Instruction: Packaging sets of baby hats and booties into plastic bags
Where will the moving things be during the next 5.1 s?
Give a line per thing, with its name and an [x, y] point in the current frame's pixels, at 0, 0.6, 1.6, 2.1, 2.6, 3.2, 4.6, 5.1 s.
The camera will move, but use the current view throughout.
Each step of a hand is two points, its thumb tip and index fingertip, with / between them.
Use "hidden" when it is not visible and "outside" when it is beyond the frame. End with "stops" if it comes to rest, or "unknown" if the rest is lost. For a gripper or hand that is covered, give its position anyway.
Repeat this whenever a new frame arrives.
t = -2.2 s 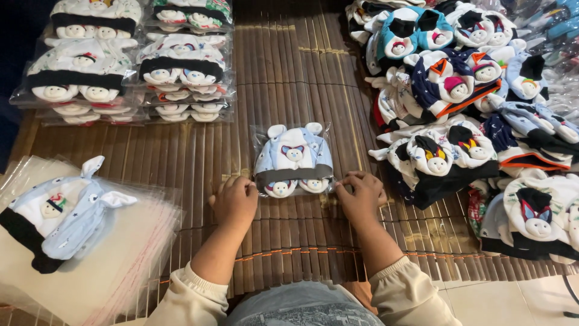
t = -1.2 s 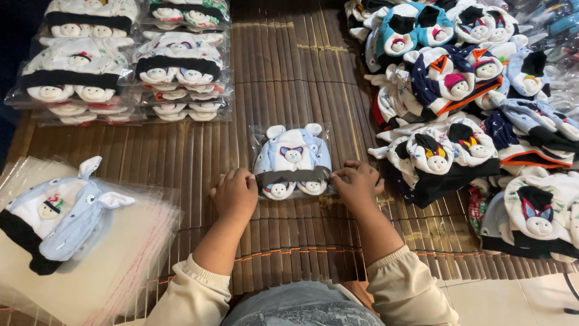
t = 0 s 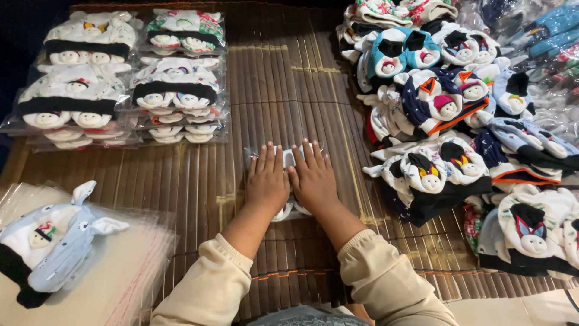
bagged light blue hat and booties set: [289, 177] [287, 178] [287, 179] [285, 178] [285, 180] [284, 180] [288, 189] [278, 205]
left hand: [285, 174]/[279, 147] [286, 174]/[279, 150] [284, 172]/[278, 151] [283, 173]/[277, 151] [284, 173]/[271, 147] [287, 172]/[267, 148] [249, 211]/[249, 231] [249, 208]/[249, 209]
right hand: [291, 168]/[295, 146] [290, 170]/[292, 149] [288, 169]/[290, 152] [288, 170]/[290, 151] [289, 168]/[294, 146] [292, 166]/[299, 146] [290, 233]/[283, 194] [279, 251]/[275, 215]

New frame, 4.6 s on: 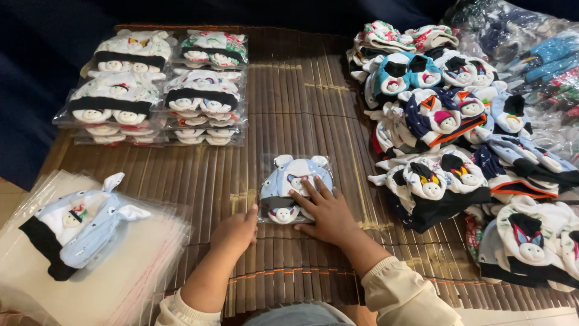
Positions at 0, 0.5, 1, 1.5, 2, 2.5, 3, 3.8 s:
bagged light blue hat and booties set: [296, 188] [286, 203] [283, 207] [283, 175] [293, 166] [293, 122] [282, 65] [268, 62]
left hand: [259, 209]/[257, 229] [258, 206]/[258, 209] [255, 214]/[253, 207] [253, 179]/[252, 175] [262, 168]/[261, 165] [254, 152]/[247, 142] [270, 171]/[266, 147] [267, 163]/[263, 141]
right hand: [296, 230]/[291, 192] [285, 244]/[283, 209] [281, 251]/[281, 217] [328, 182]/[332, 183] [328, 175]/[319, 180] [313, 130]/[316, 128] [302, 70]/[300, 67] [279, 61]/[295, 56]

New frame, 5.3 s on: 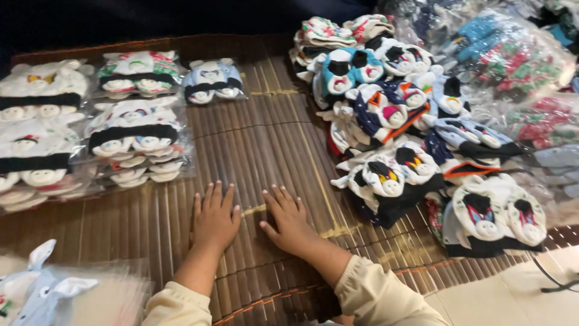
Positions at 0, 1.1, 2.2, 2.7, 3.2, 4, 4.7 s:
white eared baby hat with black brim: [394, 181] [426, 198] [405, 169] [272, 208] [271, 231] [272, 230] [269, 235]
white bootie with yellow-eared animal face: [384, 177] [411, 191] [386, 168] [256, 210] [254, 241] [256, 246] [222, 237]
white bootie with yellow-eared animal face: [416, 161] [448, 180] [424, 155] [290, 198] [288, 228] [290, 231] [325, 208]
left hand: [236, 210]/[231, 187] [404, 189]/[387, 188] [376, 169]/[367, 160] [245, 210]/[237, 203] [243, 240]/[227, 222] [267, 260]/[260, 233] [223, 250]/[220, 222]
right hand: [262, 226]/[265, 192] [452, 186]/[467, 193] [417, 166]/[442, 161] [288, 205]/[305, 197] [288, 241]/[302, 208] [292, 250]/[277, 221] [333, 221]/[327, 195]

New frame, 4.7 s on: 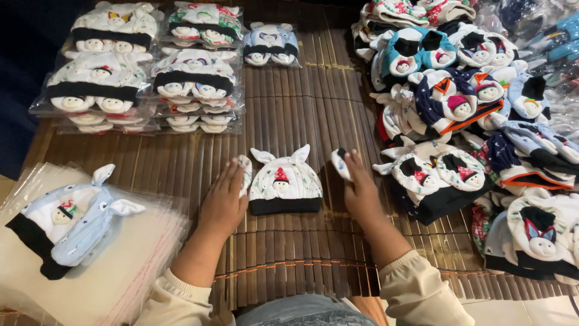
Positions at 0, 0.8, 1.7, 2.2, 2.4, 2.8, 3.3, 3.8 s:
white bootie with yellow-eared animal face: [243, 176] [237, 182] [232, 187] stops
white bootie with yellow-eared animal face: [342, 165] [337, 175] stops
left hand: [242, 191]/[242, 165] [235, 213]/[242, 179] [309, 173]/[299, 153] [291, 175]/[281, 151] [286, 206]/[271, 182] [273, 210]/[271, 187] [267, 194]/[265, 183] [260, 197]/[256, 183]
right hand: [348, 182]/[346, 154] [338, 199]/[331, 175] [295, 217]/[295, 207] [301, 214]/[307, 193] [314, 207]/[315, 188] [320, 196]/[315, 186] stops

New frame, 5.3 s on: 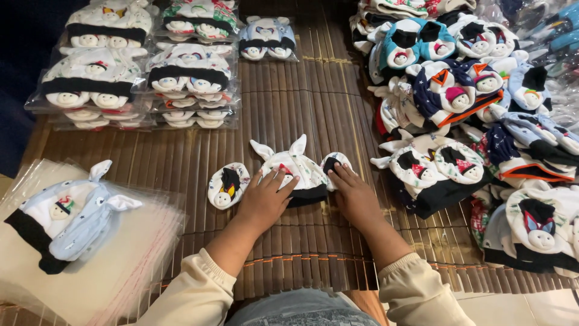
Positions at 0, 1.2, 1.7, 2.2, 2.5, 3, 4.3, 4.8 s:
white bootie with yellow-eared animal face: [228, 185] [228, 185] [228, 185] [228, 185] [228, 185] [228, 185] [300, 162] [282, 185]
white bootie with yellow-eared animal face: [336, 168] [301, 196] [299, 198] stops
left hand: [290, 196]/[297, 175] [298, 179]/[302, 160] [292, 185]/[305, 171] [278, 194]/[293, 177] [270, 193]/[280, 177] [268, 200]/[276, 179] [276, 198]/[278, 184] [271, 182]/[275, 178]
right hand: [339, 192]/[328, 172] [297, 209]/[287, 194] [310, 202]/[309, 191] [318, 207]/[315, 196] [323, 196]/[318, 187] [313, 193]/[310, 184] [313, 162]/[309, 153] [285, 209]/[276, 189]

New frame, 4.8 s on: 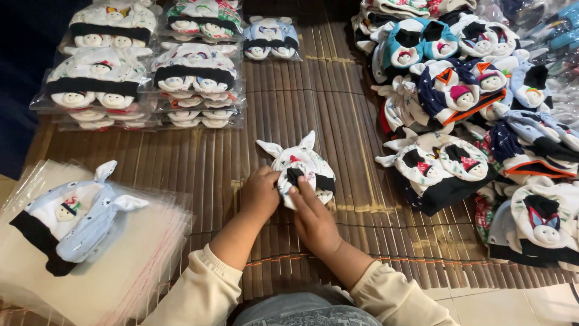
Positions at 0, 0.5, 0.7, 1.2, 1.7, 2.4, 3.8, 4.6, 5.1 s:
white eared baby hat with black brim: [306, 168] [302, 167] [300, 168] [300, 169] [300, 170] [299, 174] [295, 172] [295, 171] [306, 170]
white bootie with yellow-eared animal face: [295, 184] [290, 193] [287, 197] [283, 199] [282, 202] [281, 207] [283, 201] hidden hidden
left hand: [280, 181]/[284, 177] [284, 173]/[285, 163] [285, 182]/[285, 168] [279, 186]/[282, 174] [280, 188]/[285, 177] [268, 197]/[269, 196] [269, 195]/[269, 189] [293, 193]/[288, 164] [306, 177]/[297, 148]
right hand: [297, 207]/[289, 188] [289, 208]/[279, 192] [288, 206]/[280, 191] [287, 203]/[285, 189] [279, 200]/[289, 204] [283, 221]/[288, 206] [329, 195]/[327, 191] [301, 208]/[301, 176] [312, 204]/[312, 202]

